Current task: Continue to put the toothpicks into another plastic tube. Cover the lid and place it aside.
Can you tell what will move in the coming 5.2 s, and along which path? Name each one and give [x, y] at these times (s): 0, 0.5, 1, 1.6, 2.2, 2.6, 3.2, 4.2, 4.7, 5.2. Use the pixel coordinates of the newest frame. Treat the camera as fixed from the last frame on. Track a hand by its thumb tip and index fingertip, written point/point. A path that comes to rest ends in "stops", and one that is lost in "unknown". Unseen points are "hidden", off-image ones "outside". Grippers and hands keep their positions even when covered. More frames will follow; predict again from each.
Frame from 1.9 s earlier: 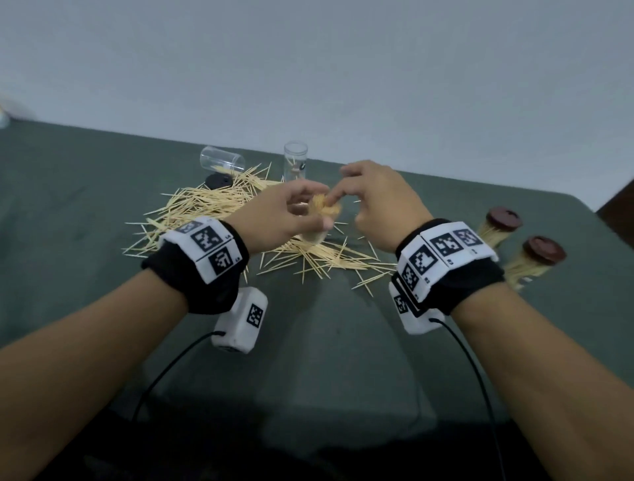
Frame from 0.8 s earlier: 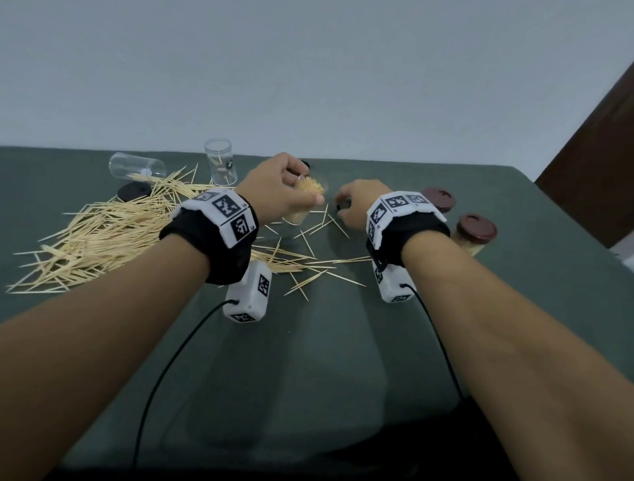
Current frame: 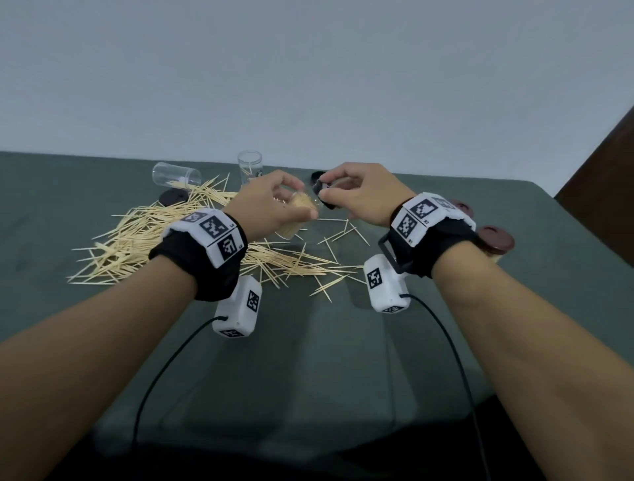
clear plastic tube full of toothpicks: [295, 215] [282, 224] [289, 200] [304, 207] [321, 187] [355, 199] [356, 200] [361, 191] stops
black round lid: [323, 189] [298, 203] [292, 169] [300, 178] [330, 156] [358, 175] stops
clear plastic tube: [251, 168] [251, 168] [251, 168] [251, 168] [251, 168] [251, 168] [255, 166] [130, 178] [125, 178] [94, 175]
left hand: [318, 213]/[304, 190] [307, 221]/[293, 198] [293, 169]/[284, 161] [304, 244]/[295, 179] [305, 210]/[301, 156] [267, 174]/[252, 153] [262, 165]/[250, 162] [149, 189]/[129, 167] [140, 186]/[122, 167] [107, 186]/[87, 165]
right hand: [321, 191]/[319, 181] [297, 201]/[296, 194] [285, 232]/[296, 165] [307, 239]/[308, 174] [316, 160]/[331, 151] [345, 183]/[363, 169] [346, 183]/[366, 164] [191, 190]/[200, 185] [196, 198]/[202, 194] [146, 188]/[147, 197]

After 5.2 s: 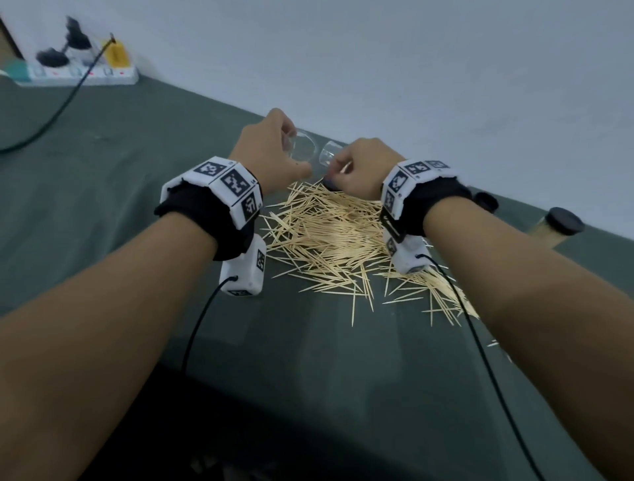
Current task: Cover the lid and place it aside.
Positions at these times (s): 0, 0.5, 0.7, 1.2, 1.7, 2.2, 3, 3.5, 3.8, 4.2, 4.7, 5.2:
clear plastic tube: [300, 149] [254, 144] [259, 148] [243, 149] [233, 154] [241, 161] [270, 169] [247, 167] [246, 172] [248, 173] [286, 185] [317, 199]
pile of loose toothpicks: [335, 233] [336, 242] [340, 244] [335, 241] [340, 241] [352, 252] [380, 244] [355, 249] [358, 250] [360, 249] [389, 230] [391, 215]
left hand: [310, 163]/[295, 136] [275, 157]/[257, 130] [282, 159]/[264, 132] [268, 160]/[249, 133] [259, 161]/[240, 137] [266, 167]/[248, 143] [290, 177]/[273, 148] [271, 169]/[253, 143] [273, 174]/[255, 147] [270, 176]/[253, 149] [305, 187]/[292, 156] [327, 203]/[315, 170]
right hand: [334, 172]/[329, 180] [318, 192]/[294, 192] [341, 201]/[314, 211] [302, 195]/[277, 192] [306, 209]/[298, 199] [291, 240]/[279, 229] [358, 232]/[343, 226] [281, 230]/[308, 202] [312, 229]/[307, 222] [268, 278]/[266, 242] [361, 272]/[355, 272] [335, 328]/[316, 292]

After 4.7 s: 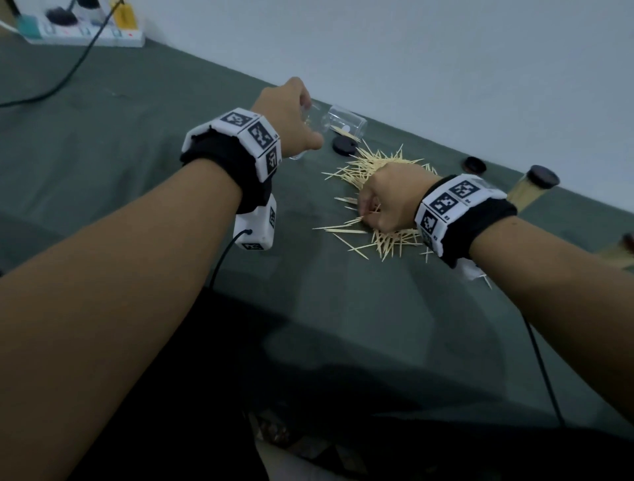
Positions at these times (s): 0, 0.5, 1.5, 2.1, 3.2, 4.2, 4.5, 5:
clear plastic tube: [310, 121] [329, 133] [333, 112] [333, 122] [350, 131] [361, 142] [356, 136] [345, 130]
pile of loose toothpicks: [386, 198] [404, 187] [380, 192] [415, 167] [416, 207] [425, 208] [417, 209] [417, 209]
left hand: [319, 137]/[306, 109] [338, 152]/[326, 123] [342, 126]/[329, 99] [340, 137]/[330, 110] [358, 148]/[350, 121] [366, 154]/[361, 129] [362, 149]/[355, 123] [354, 143]/[345, 117]
right hand: [367, 216]/[361, 217] [345, 260]/[328, 232] [341, 186]/[331, 179] [345, 231]/[330, 216] [385, 166]/[375, 159] [412, 157]/[413, 154] [404, 146]/[403, 145] [364, 141]/[380, 131]

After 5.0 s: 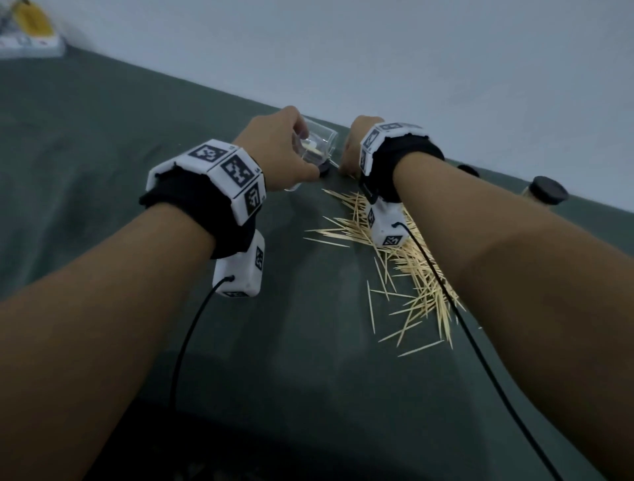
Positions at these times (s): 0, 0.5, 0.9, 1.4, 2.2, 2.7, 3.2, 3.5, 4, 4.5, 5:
clear plastic tube: [308, 152] [327, 164] [352, 176] [373, 192] [396, 204] [421, 185] [413, 181] [412, 188] [409, 188] [387, 182] [409, 209]
pile of loose toothpicks: [396, 248] [413, 239] [421, 243] [446, 267] [487, 282] stops
small bunch of toothpicks: hidden hidden hidden hidden hidden hidden hidden [461, 230] [471, 226] [483, 212] [471, 213]
left hand: [320, 168]/[307, 136] [332, 181]/[324, 147] [362, 194]/[351, 159] [374, 215]/[376, 176] [398, 229]/[402, 187] [421, 206]/[430, 164] [414, 203]/[419, 163] [414, 213]/[420, 173] [409, 211]/[421, 169] [386, 199]/[405, 161] [416, 224]/[432, 187]
right hand: [336, 158]/[354, 143] [397, 190]/[406, 179] [414, 164]/[432, 177] [424, 202]/[424, 212] [433, 263]/[428, 221] [439, 253]/[429, 214] [446, 239]/[434, 217] [444, 243]/[442, 215] [465, 231]/[459, 215] [484, 217]/[476, 202] [461, 221]/[452, 199]

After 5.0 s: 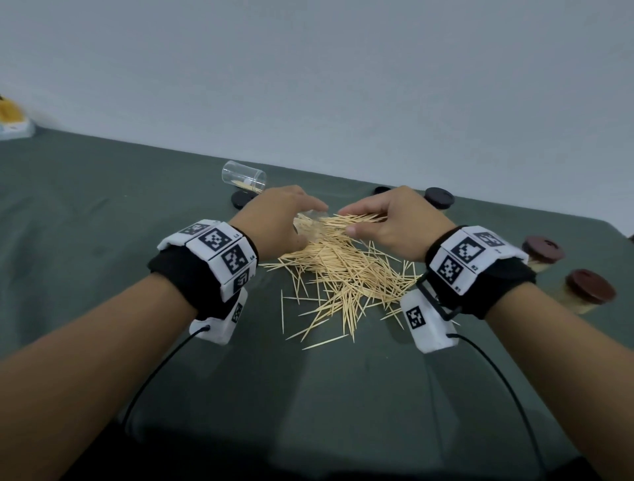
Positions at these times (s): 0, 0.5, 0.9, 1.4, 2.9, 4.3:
small bunch of toothpicks: [352, 221] [329, 218] [334, 218] [325, 220] [313, 224] [309, 224]
left hand: [315, 236]/[327, 205] [328, 233]/[329, 194] [333, 234]/[333, 202] [333, 235]/[332, 197] [329, 240]/[326, 203] [325, 241]/[322, 203]
right hand: [343, 228]/[336, 212] [335, 218]/[329, 202] [332, 221]/[327, 204] [333, 219]/[329, 209] [368, 292]/[367, 225] [372, 270]/[363, 250]

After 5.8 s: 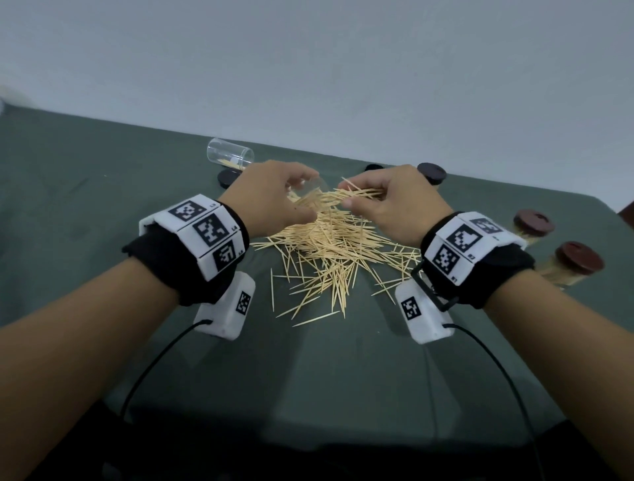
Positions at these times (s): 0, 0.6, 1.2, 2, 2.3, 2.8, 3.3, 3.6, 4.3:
clear plastic tube: [307, 193] [314, 202] [314, 202] [314, 206] [314, 206] [309, 197] stops
small bunch of toothpicks: [349, 196] [323, 206] [329, 205] [316, 207] [317, 208] [309, 203] stops
left hand: [321, 215]/[319, 174] [326, 222]/[329, 182] [326, 224]/[323, 181] [331, 227]/[330, 189] [331, 227]/[330, 190] [325, 220]/[320, 181] [323, 220]/[320, 180] [325, 223]/[323, 184] [321, 220]/[318, 181]
right hand: [341, 198]/[337, 188] [335, 205]/[325, 191] [330, 206]/[335, 185] [330, 204]/[323, 198] [331, 209]/[327, 195] [340, 199]/[332, 197] [354, 267]/[348, 209] [355, 272]/[354, 206] [354, 242]/[345, 227]

